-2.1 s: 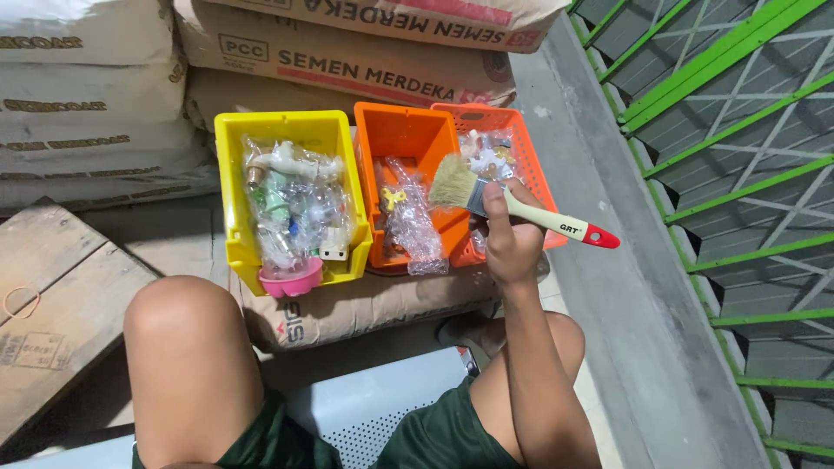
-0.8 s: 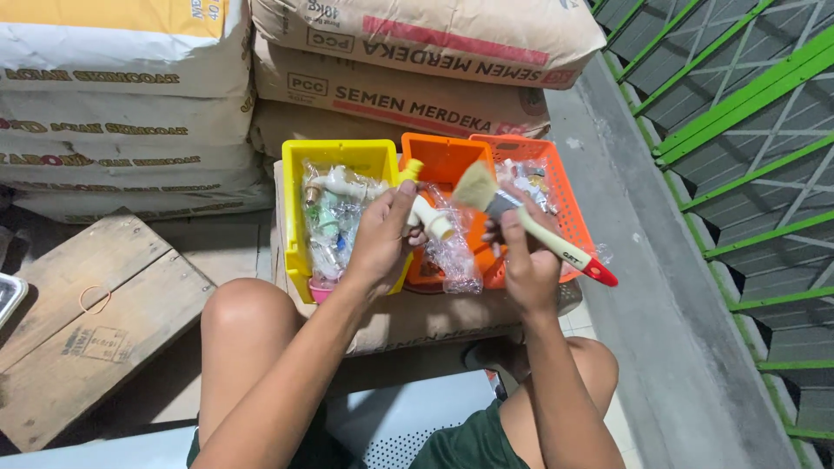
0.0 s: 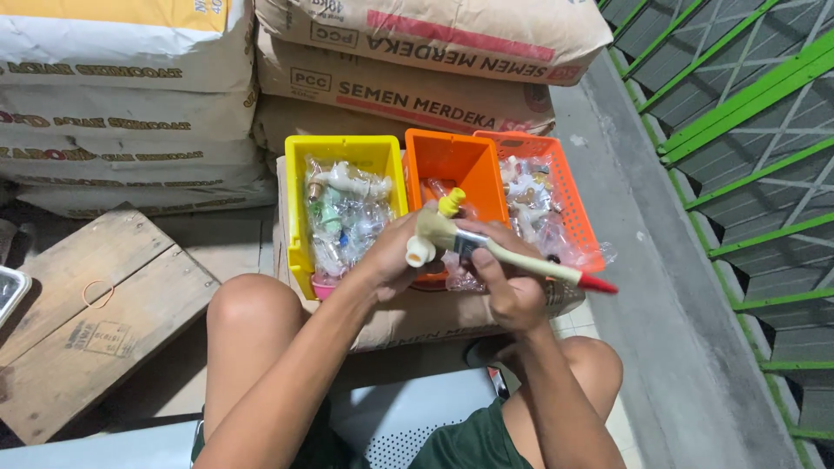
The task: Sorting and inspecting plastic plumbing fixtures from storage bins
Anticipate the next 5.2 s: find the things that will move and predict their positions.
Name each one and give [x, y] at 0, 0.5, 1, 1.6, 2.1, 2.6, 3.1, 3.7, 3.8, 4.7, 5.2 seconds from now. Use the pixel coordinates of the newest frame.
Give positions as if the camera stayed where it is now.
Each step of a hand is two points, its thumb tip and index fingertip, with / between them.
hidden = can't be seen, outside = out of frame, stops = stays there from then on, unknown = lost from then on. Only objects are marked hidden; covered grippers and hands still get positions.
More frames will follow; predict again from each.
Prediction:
paintbrush with cream, red-tipped handle: [511, 255] [523, 243] [533, 237] [562, 242] [559, 265] [562, 263] [576, 253] [527, 263] [519, 271] [515, 267] [521, 263]
white plastic tap with yellow nozzle: [433, 231] [437, 244] [426, 230] [436, 225] [423, 208] [419, 203] [445, 228] [434, 237] [418, 239] [403, 237] [405, 238]
left hand: [437, 194]/[451, 220] [444, 206]/[461, 227] [435, 196]/[448, 223] [432, 188]/[449, 217] [408, 178]/[422, 204] [400, 181]/[416, 181] [427, 195]/[428, 189] [434, 195]/[461, 213] [430, 180]/[470, 208] [420, 202]/[469, 184] [424, 206]/[471, 182]
right hand: [477, 245]/[461, 218] [494, 232]/[475, 209] [507, 232]/[487, 211] [535, 235]/[518, 211] [525, 251]/[510, 226] [519, 245]/[506, 229] [549, 245]/[531, 224] [491, 246]/[481, 216] [479, 262]/[467, 237] [467, 263]/[463, 232] [482, 248]/[474, 223]

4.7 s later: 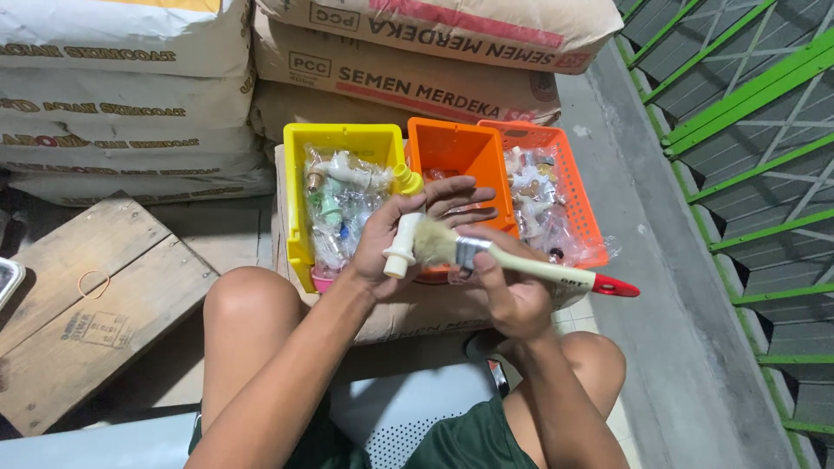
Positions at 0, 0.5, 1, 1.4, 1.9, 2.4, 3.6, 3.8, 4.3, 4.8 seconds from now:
paintbrush with cream, red-tipped handle: [521, 263] [527, 260] [560, 250] [553, 255] [552, 248] [547, 248] [545, 204] [466, 248] [489, 221] [506, 209]
white plastic tap with yellow nozzle: [405, 232] [407, 232] [447, 241] [454, 241] [452, 235] [432, 230] [403, 195] [372, 175] [385, 192] [437, 218]
clear plastic bag with small yellow handle: [464, 260] [464, 260] [464, 260] [464, 260] [464, 260] [464, 260] [464, 260] [464, 260] [439, 219] [470, 201]
left hand: [423, 196]/[474, 177] [427, 200]/[476, 175] [462, 226]/[474, 211] [465, 246]/[471, 209] [453, 218]/[464, 188] [437, 194]/[459, 218] [400, 162]/[429, 179] [357, 141]/[388, 158] [373, 149]/[396, 172] [439, 177]/[454, 204]
right hand: [472, 259]/[467, 227] [487, 244]/[479, 218] [532, 230]/[521, 202] [514, 234]/[510, 207] [510, 225]/[509, 198] [517, 231]/[507, 200] [515, 214]/[494, 233] [453, 258]/[456, 261] [475, 235]/[479, 244] [475, 227]/[455, 229]

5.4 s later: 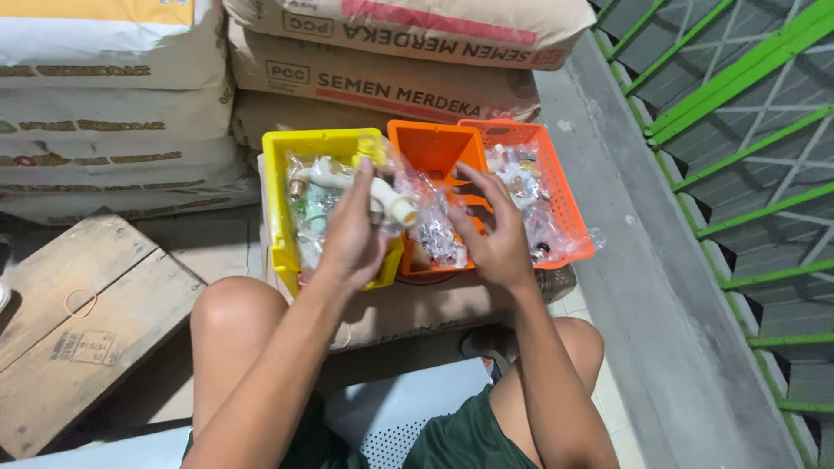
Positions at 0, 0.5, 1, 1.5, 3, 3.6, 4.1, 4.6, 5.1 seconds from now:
white plastic tap with yellow nozzle: [383, 193] [432, 207] [498, 214] [479, 223] [495, 218] [468, 218] [456, 230] [455, 188] [458, 227]
clear plastic bag with small yellow handle: [410, 189] [428, 186] [427, 201] [441, 205] [457, 218] [455, 213] [447, 219] [440, 182] [441, 214]
left hand: [365, 162]/[396, 177] [407, 175]/[438, 176] [403, 193]/[415, 164] [431, 211]/[425, 167] [440, 206]/[428, 224] [457, 216]/[451, 225] [459, 222]/[453, 215] [466, 228]/[469, 216] [465, 219]/[453, 206]
right hand: [449, 208]/[461, 165] [430, 231]/[445, 195] [474, 215]/[475, 198] [460, 230]/[460, 210] [529, 215]/[529, 197] [463, 221]/[476, 200] [457, 246]/[460, 221] [482, 218]/[492, 202] [453, 238]/[462, 213]

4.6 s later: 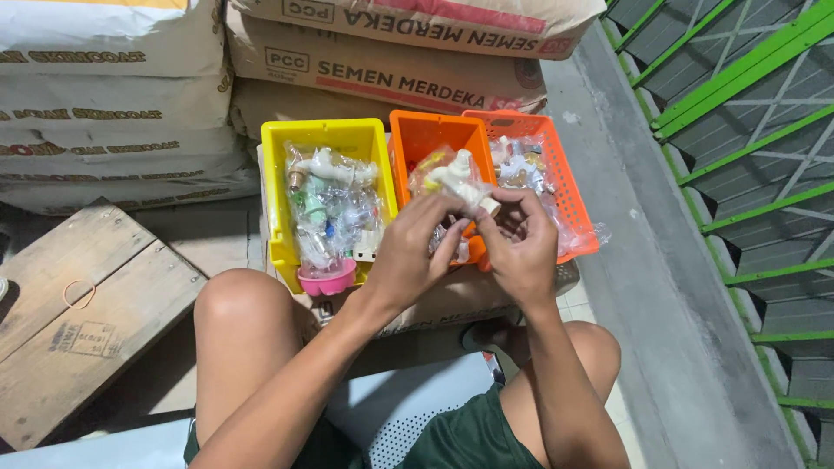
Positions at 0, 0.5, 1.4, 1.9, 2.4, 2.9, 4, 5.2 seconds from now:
white plastic tap with yellow nozzle: [457, 181] [461, 221] [457, 180] [456, 209] [459, 224] [470, 211] [461, 221] [451, 238]
clear plastic bag with small yellow handle: [443, 176] [445, 211] [434, 171] [443, 205] [446, 218] [453, 220] [454, 232] [450, 246]
left hand: [468, 223]/[472, 211] [467, 214]/[456, 200] [454, 205]/[453, 198] [463, 219]/[444, 172] [463, 213]/[467, 204] [425, 193]/[438, 181] [472, 235]/[469, 190] [461, 252]/[474, 218]
right hand: [485, 212]/[496, 196] [455, 233]/[464, 207] [478, 217]/[492, 200] [466, 231]/[475, 205] [459, 235]/[460, 222] [518, 206]/[505, 186] [489, 218]/[485, 196] [492, 211]/[471, 207]

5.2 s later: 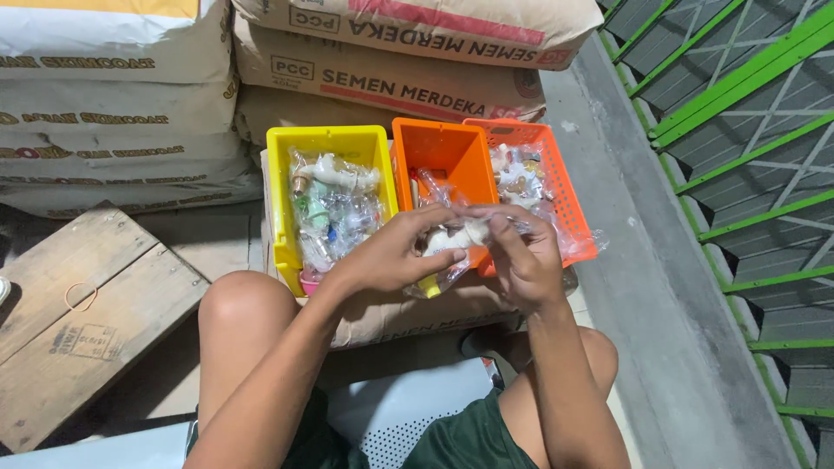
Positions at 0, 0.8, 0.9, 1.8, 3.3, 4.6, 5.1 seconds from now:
white plastic tap with yellow nozzle: [452, 242] [456, 241] [453, 240] [448, 241] [546, 191] [542, 209] [542, 209]
clear plastic bag with small yellow handle: [451, 250] [453, 248] [451, 246] [450, 244] [539, 194] [550, 210] [550, 210]
bagged white tap with brass nozzle: [334, 173] [334, 173] [334, 173] [334, 173] [334, 173] [322, 170] [341, 143]
left hand: [461, 256]/[474, 223] [465, 250]/[476, 218] [464, 247]/[474, 214] [458, 245]/[468, 217] [448, 202]/[431, 145] [263, 130]/[266, 113] [274, 130]/[278, 110]
right hand: [492, 216]/[471, 212] [506, 206]/[512, 202] [515, 204]/[517, 209] [519, 239]/[497, 232] [574, 196]/[583, 197] [330, 209]/[323, 175] [348, 163]/[347, 140]

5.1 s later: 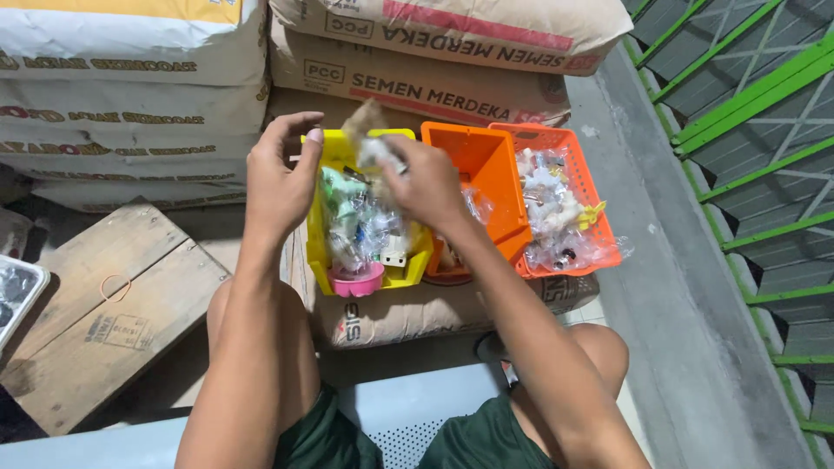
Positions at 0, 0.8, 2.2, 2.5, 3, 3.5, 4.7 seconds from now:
bagged white tap with brass nozzle: [375, 146] [467, 178] [478, 194] [505, 205] [485, 210] [473, 204] [460, 182]
left hand: [315, 132]/[318, 113] [441, 158]/[441, 143] [491, 159]/[493, 157] [532, 166]/[536, 165] [509, 171]/[515, 164] [463, 163]/[468, 152] [467, 179]/[433, 143]
right hand: [380, 166]/[380, 143] [515, 210]/[512, 201] [512, 197]/[484, 197] [516, 187]/[487, 191] [502, 185]/[480, 199] [492, 186]/[469, 200] [489, 203]/[482, 190]

